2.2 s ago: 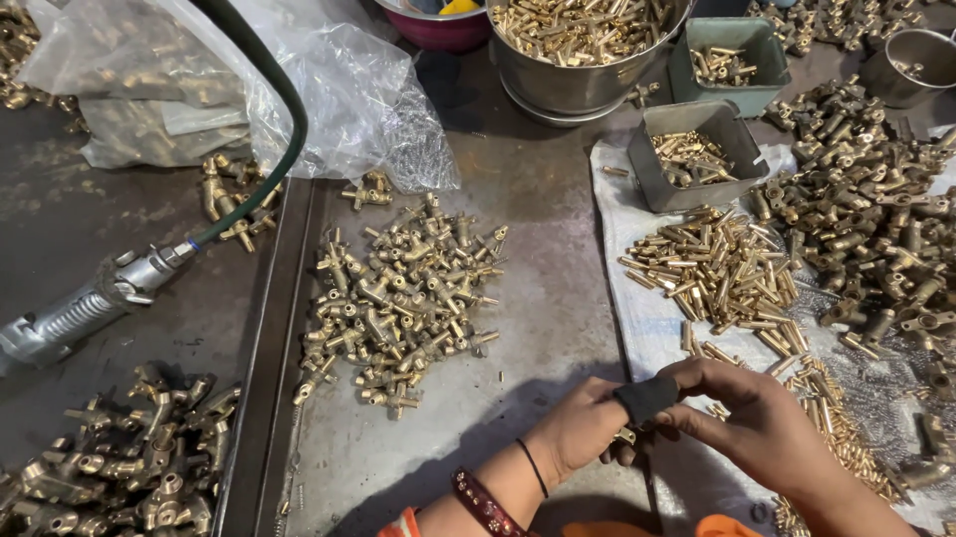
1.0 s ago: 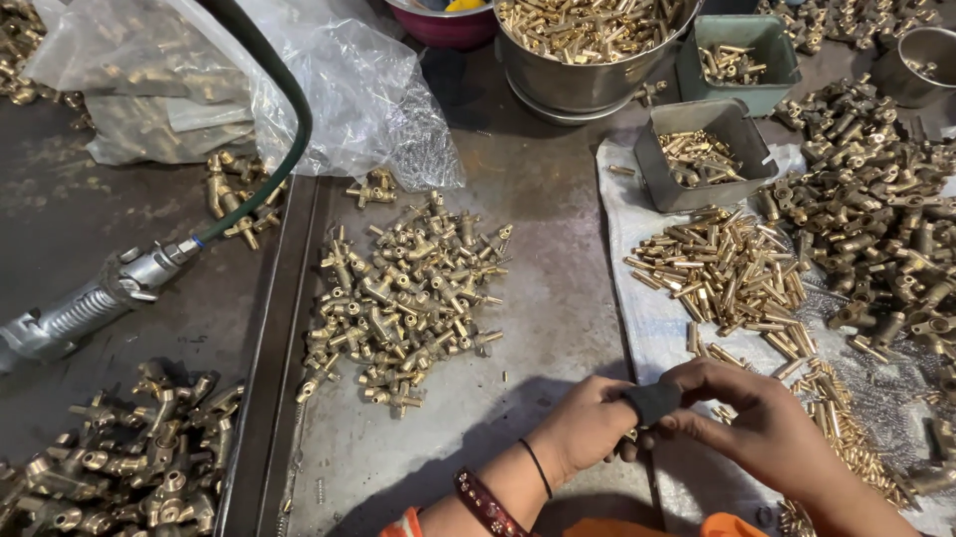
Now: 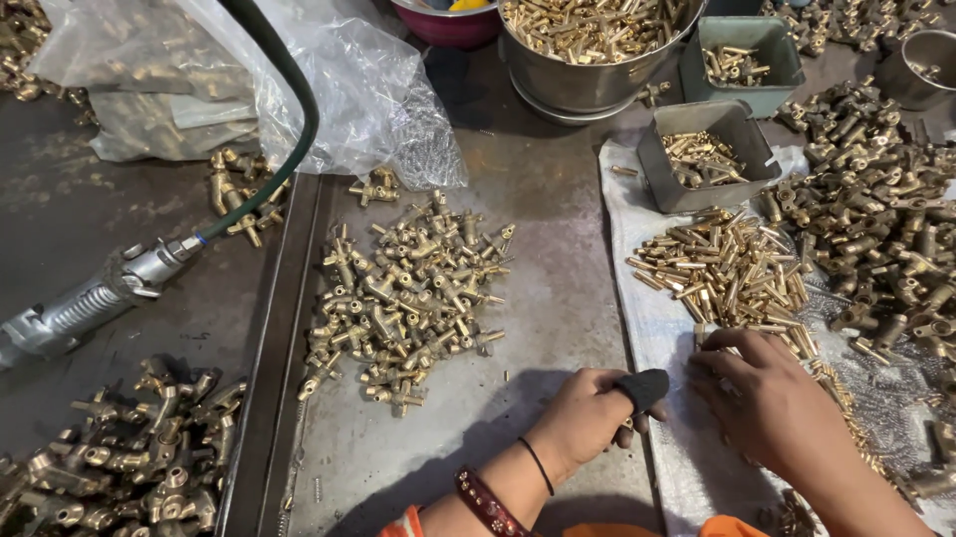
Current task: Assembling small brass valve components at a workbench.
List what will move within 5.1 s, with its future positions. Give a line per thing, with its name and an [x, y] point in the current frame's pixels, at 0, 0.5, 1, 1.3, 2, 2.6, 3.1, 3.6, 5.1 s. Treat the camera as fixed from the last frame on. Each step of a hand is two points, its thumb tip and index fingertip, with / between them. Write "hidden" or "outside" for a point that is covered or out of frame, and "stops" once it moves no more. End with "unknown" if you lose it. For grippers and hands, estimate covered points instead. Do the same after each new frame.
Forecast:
brass valve body: [629, 421] [630, 420] [629, 419] [629, 420] [632, 418] [631, 417] [629, 416] [625, 409] [617, 395]
left hand: [651, 384]/[662, 413] [648, 390]/[659, 412] [649, 386]/[660, 410] [652, 383]/[660, 408] [657, 385]/[660, 413] [655, 385]/[663, 408] [655, 381]/[659, 410] [640, 368]/[653, 400] [609, 357]/[636, 377]
right hand: [696, 390]/[693, 356] [695, 387]/[696, 362] [703, 398]/[696, 359] [709, 389]/[714, 369] [725, 414]/[744, 396] [741, 413]/[744, 389] [733, 383]/[743, 370] [687, 390]/[677, 362] [639, 396]/[642, 372]

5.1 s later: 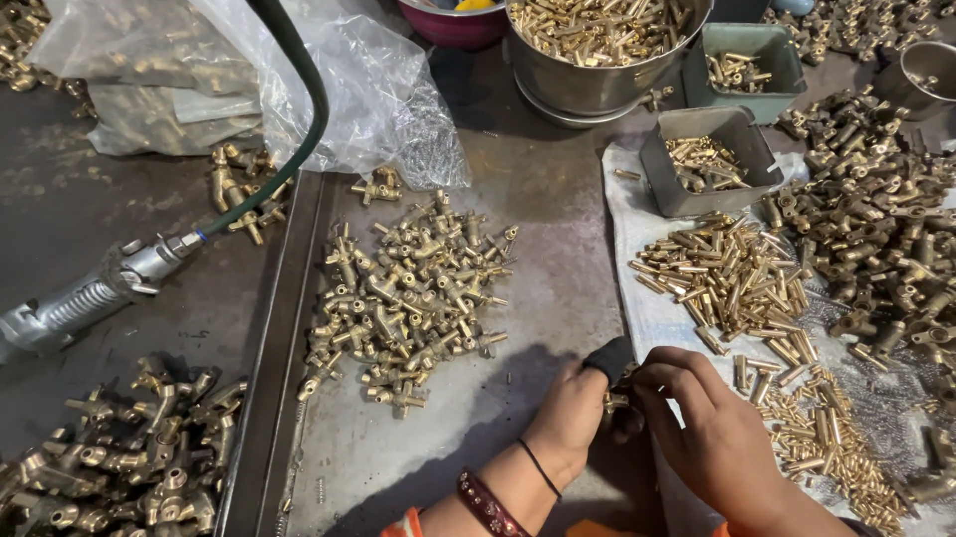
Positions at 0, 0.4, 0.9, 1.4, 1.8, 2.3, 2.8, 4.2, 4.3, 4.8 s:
left hand: [611, 359]/[638, 379] [611, 358]/[640, 379] [618, 357]/[641, 383] [626, 366]/[644, 369] [631, 366]/[644, 372] [643, 382]/[653, 391] [632, 380]/[644, 395] [628, 370]/[639, 387] stops
right hand: [641, 398]/[645, 374] [647, 399]/[651, 377] [645, 400]/[649, 378] [647, 400]/[655, 377] [657, 412]/[658, 390] [662, 425]/[666, 404] [659, 422]/[664, 406] [644, 422]/[648, 399] stops

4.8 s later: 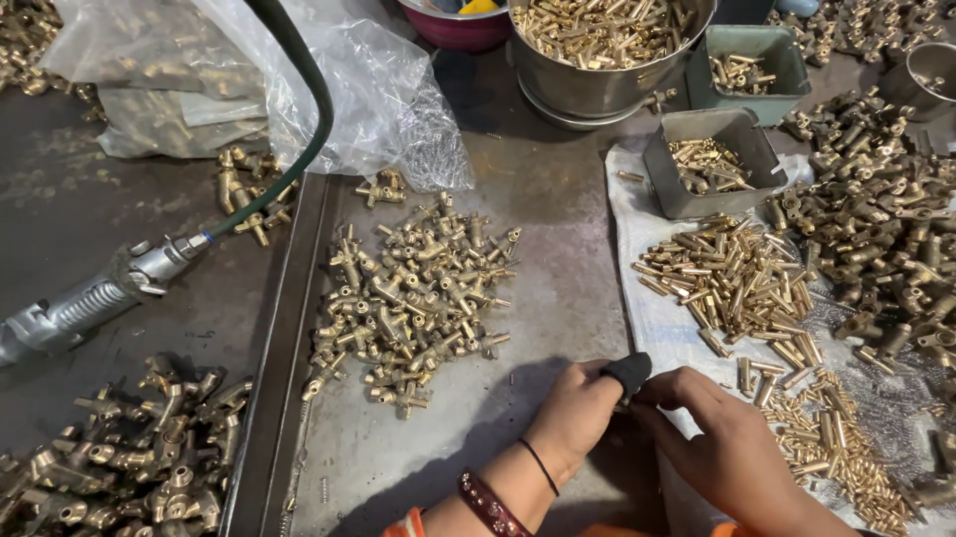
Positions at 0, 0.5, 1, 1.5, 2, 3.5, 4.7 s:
left hand: [632, 370]/[649, 381] [629, 373]/[643, 387] [634, 370]/[645, 386] [631, 374]/[644, 390] [631, 371]/[643, 383] [403, 280]/[411, 248] [698, 436]/[720, 398]
right hand: [645, 417]/[653, 397] [642, 421]/[650, 387] [645, 418]/[649, 393] [645, 417]/[650, 394] [631, 428]/[647, 367] [642, 393]/[644, 362] [853, 339]/[866, 324]

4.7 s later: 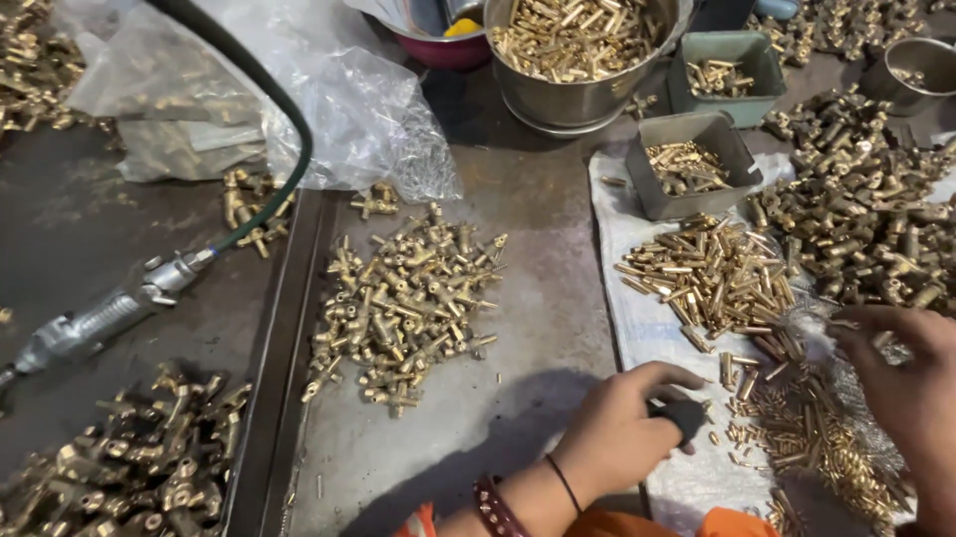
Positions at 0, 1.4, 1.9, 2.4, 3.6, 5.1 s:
brass valve body: [698, 409] [618, 358] [649, 409] [649, 384] [649, 401] [576, 327]
left hand: [673, 425]/[695, 389] [621, 382]/[643, 366] [663, 426]/[663, 409] [644, 418]/[665, 392] [643, 425]/[652, 409] [596, 339]/[603, 329]
right hand: [837, 332]/[849, 317] [657, 446]/[653, 424] [674, 406]/[672, 383] [693, 345]/[689, 326] [682, 382]/[671, 370] [758, 355]/[753, 330]

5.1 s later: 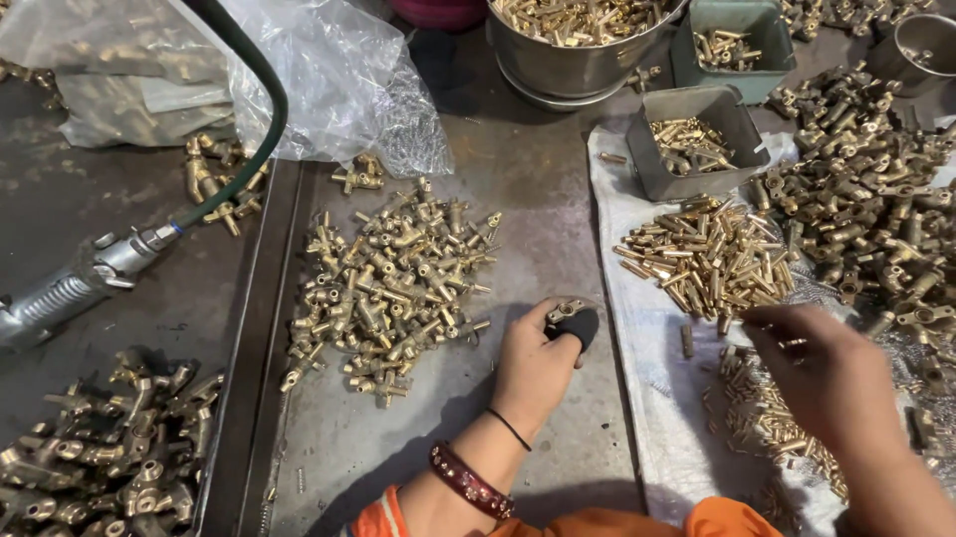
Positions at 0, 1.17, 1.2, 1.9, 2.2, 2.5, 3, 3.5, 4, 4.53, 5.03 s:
brass valve body: [565, 312] [652, 387] [652, 387] [634, 361] [634, 360] [641, 373] [649, 387] [645, 388] [518, 390] [479, 385] [510, 378]
small brass stem: hidden hidden hidden [684, 330] [669, 349] [668, 358] [669, 365] [659, 379] hidden hidden hidden
left hand: [585, 325]/[592, 314] [656, 415]/[671, 398] [656, 417]/[672, 398] [629, 385]/[642, 361] [636, 388]/[650, 366] [641, 399]/[654, 374] [661, 415]/[659, 402] [655, 420]/[652, 405] [523, 345]/[545, 371] [469, 337]/[503, 377] [497, 327]/[525, 382]
right hand: [748, 341]/[744, 316] [676, 390]/[673, 379] [675, 393]/[673, 381] [692, 346]/[682, 328] [703, 339]/[692, 327] [700, 344]/[690, 333] [700, 353]/[690, 343] [681, 364]/[673, 356] [773, 373]/[761, 354] [712, 377]/[713, 365] [667, 383]/[663, 369]

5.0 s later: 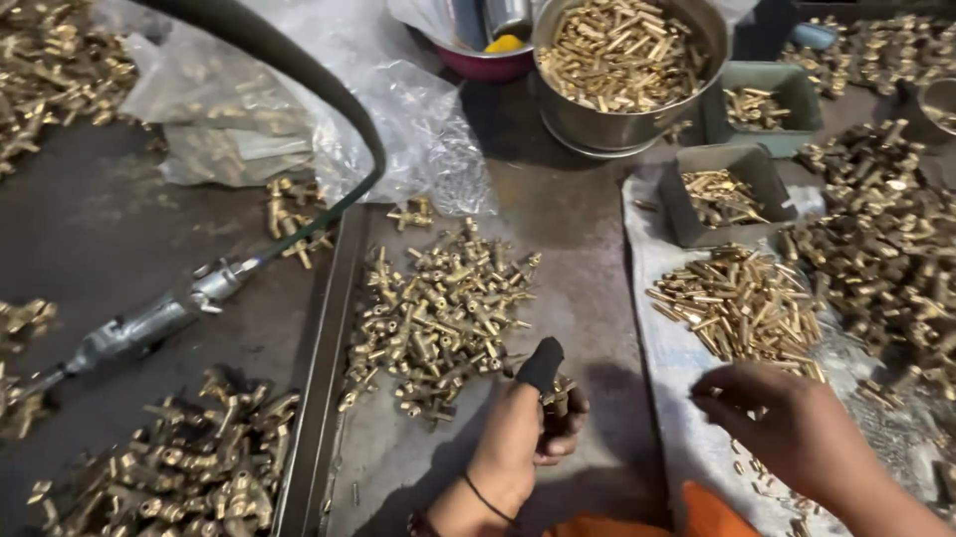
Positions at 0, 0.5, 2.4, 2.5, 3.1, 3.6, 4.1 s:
brass valve body: [557, 397] [584, 407] hidden hidden hidden [462, 363] [546, 429]
black electric screwdriver: hidden hidden [663, 327] [692, 391] [804, 471] [824, 451] [778, 477]
left hand: [546, 349]/[570, 401] [567, 371]/[583, 398] unknown
right hand: [705, 410]/[701, 397] [613, 420]/[614, 400] [623, 405]/[593, 311] [623, 462]/[605, 357] [699, 500]/[700, 423] [827, 464]/[790, 399] [718, 513]/[735, 431]

